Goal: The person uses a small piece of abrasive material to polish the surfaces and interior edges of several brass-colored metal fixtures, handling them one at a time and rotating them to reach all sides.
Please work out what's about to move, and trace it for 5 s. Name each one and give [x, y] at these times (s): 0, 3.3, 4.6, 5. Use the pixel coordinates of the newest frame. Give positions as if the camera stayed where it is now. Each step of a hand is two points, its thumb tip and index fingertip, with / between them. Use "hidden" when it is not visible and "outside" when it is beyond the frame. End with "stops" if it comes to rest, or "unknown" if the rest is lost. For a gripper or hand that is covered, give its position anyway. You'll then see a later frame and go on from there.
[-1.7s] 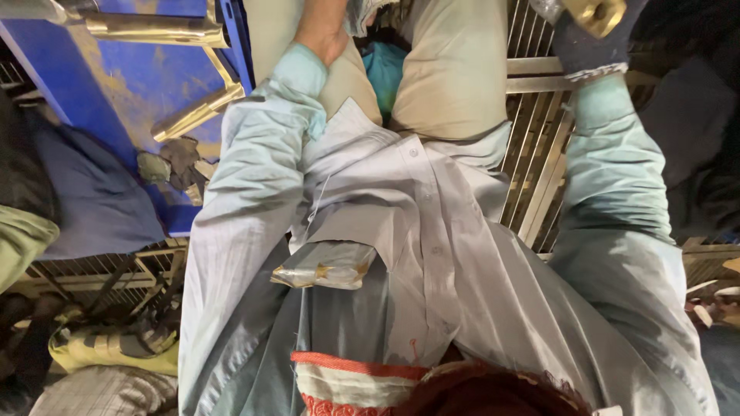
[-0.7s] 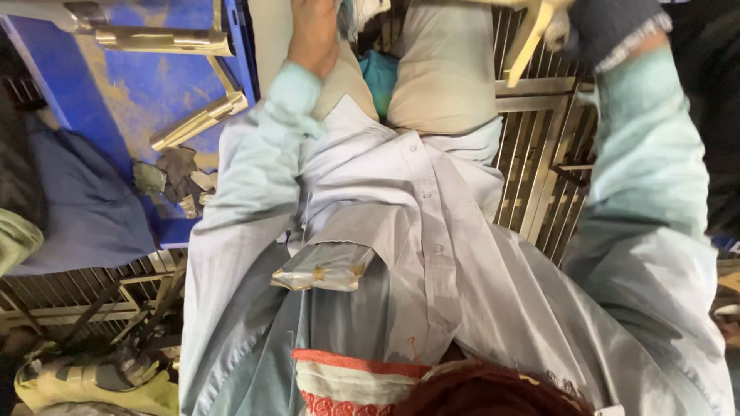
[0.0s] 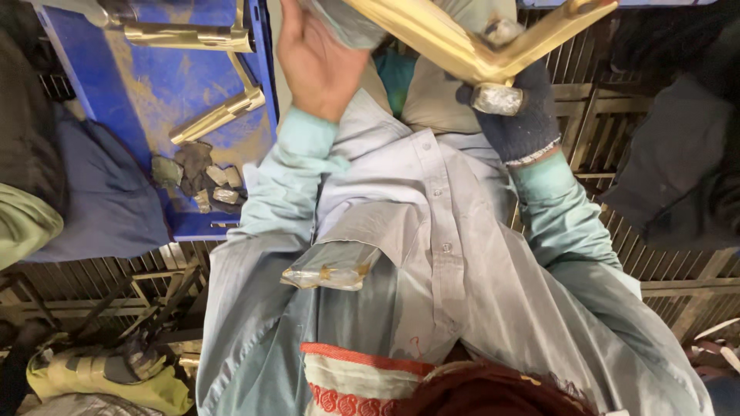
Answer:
brass L-shaped faucet fixture: [462, 49] [465, 28] hidden hidden
left hand: outside [338, 8]/outside unknown
right hand: [496, 74]/[492, 43] [471, 29]/[491, 4] unknown

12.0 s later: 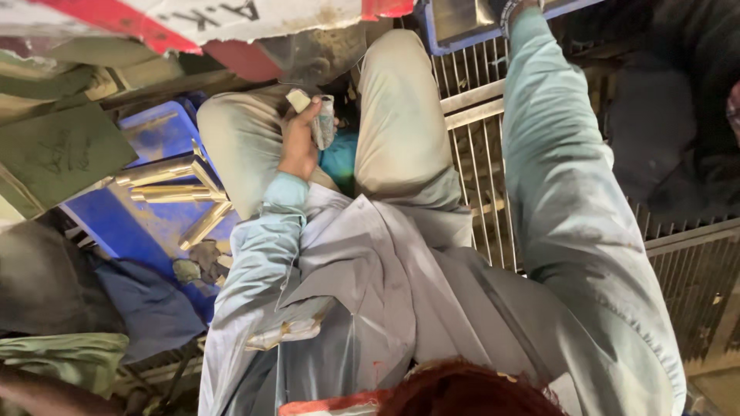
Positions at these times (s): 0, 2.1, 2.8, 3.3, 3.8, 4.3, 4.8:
folded gray abrasive piece: [317, 116] [237, 192] [272, 147] [286, 118] [258, 143] [252, 124] [267, 111]
left hand: [316, 101]/[321, 101] [243, 187]/[246, 171] [271, 138]/[271, 137] [278, 108]/[279, 102] [270, 139]/[269, 135] [267, 120]/[261, 114] [276, 103]/[271, 96]

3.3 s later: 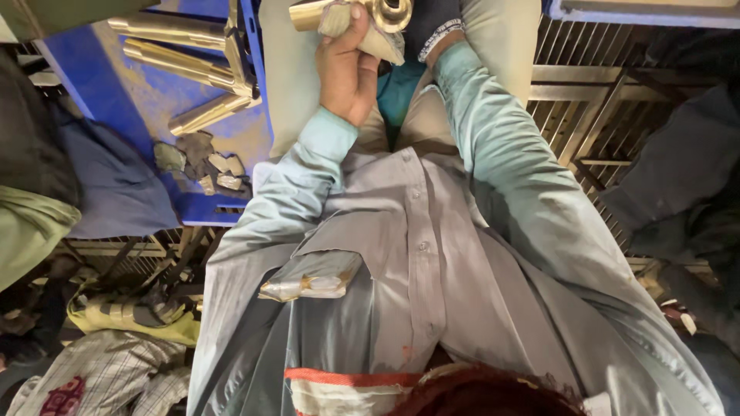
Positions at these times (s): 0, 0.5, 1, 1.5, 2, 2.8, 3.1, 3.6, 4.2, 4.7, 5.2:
brass L-shaped faucet fixture: hidden hidden [363, 12] [375, 0] [364, 38] [365, 27] [378, 0] [373, 14] [353, 46] [357, 25] [357, 5]
folded gray abrasive piece: [356, 29] [318, 54] [319, 24] [341, 12] [308, 43] [315, 25] outside outside [303, 30] outside outside
left hand: [353, 12]/[353, 1] [337, 54]/[334, 47] [341, 26]/[333, 13] [357, 5]/outside [337, 53]/[327, 41] [348, 37]/[341, 26] outside [358, 12]/[353, 6] [332, 52]/[327, 37] [346, 8]/outside outside

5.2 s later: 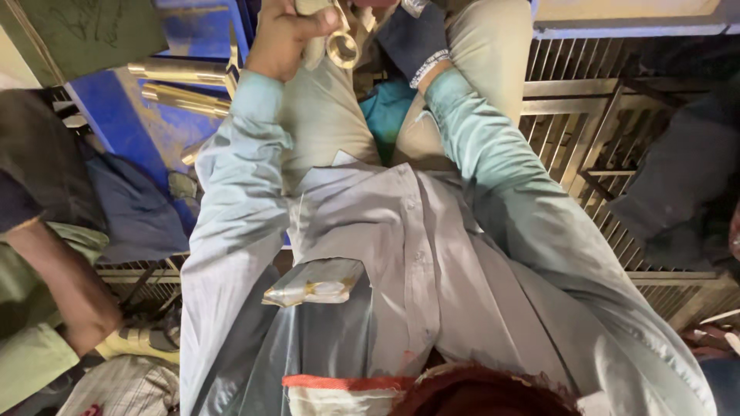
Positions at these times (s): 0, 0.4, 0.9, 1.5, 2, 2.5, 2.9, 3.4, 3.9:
brass L-shaped faucet fixture: [345, 35] [334, 83] [342, 34] [340, 35] [335, 62] [330, 70] [340, 38] [321, 68] [340, 24]
folded gray abrasive piece: [312, 14] [284, 67] [308, 37] [308, 36] [295, 31] [286, 40] [301, 39] [283, 40] [300, 31]
left hand: [335, 13]/[331, 4] [311, 91]/[304, 68] [333, 21]/[327, 12] [335, 17]/[332, 6] [320, 60]/[311, 49] [313, 65]/[302, 32] [330, 24]/[325, 22] [310, 74]/[298, 45] [329, 21]/[323, 9]
right hand: [382, 19]/[389, 21] [379, 44]/[384, 34] [379, 19]/[386, 9] [380, 16]/[389, 3] [375, 34]/[386, 18] [379, 38]/[390, 18] [377, 29]/[391, 8] [377, 43]/[392, 21] [380, 23]/[398, 0]

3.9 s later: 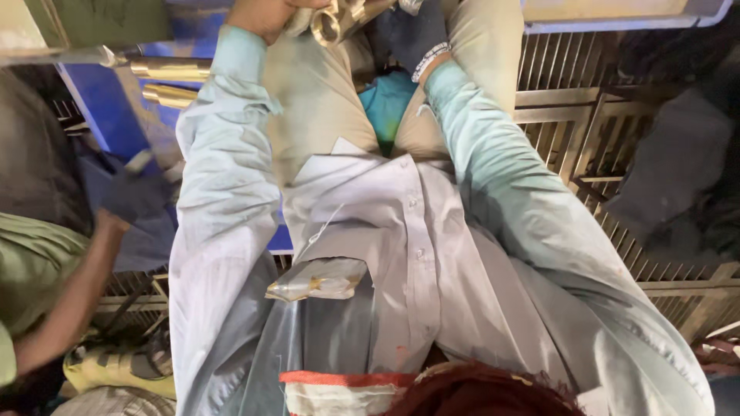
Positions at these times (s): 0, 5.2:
brass L-shaped faucet fixture: [339, 18] [362, 41]
right hand: [377, 18]/outside [398, 49]/[414, 18]

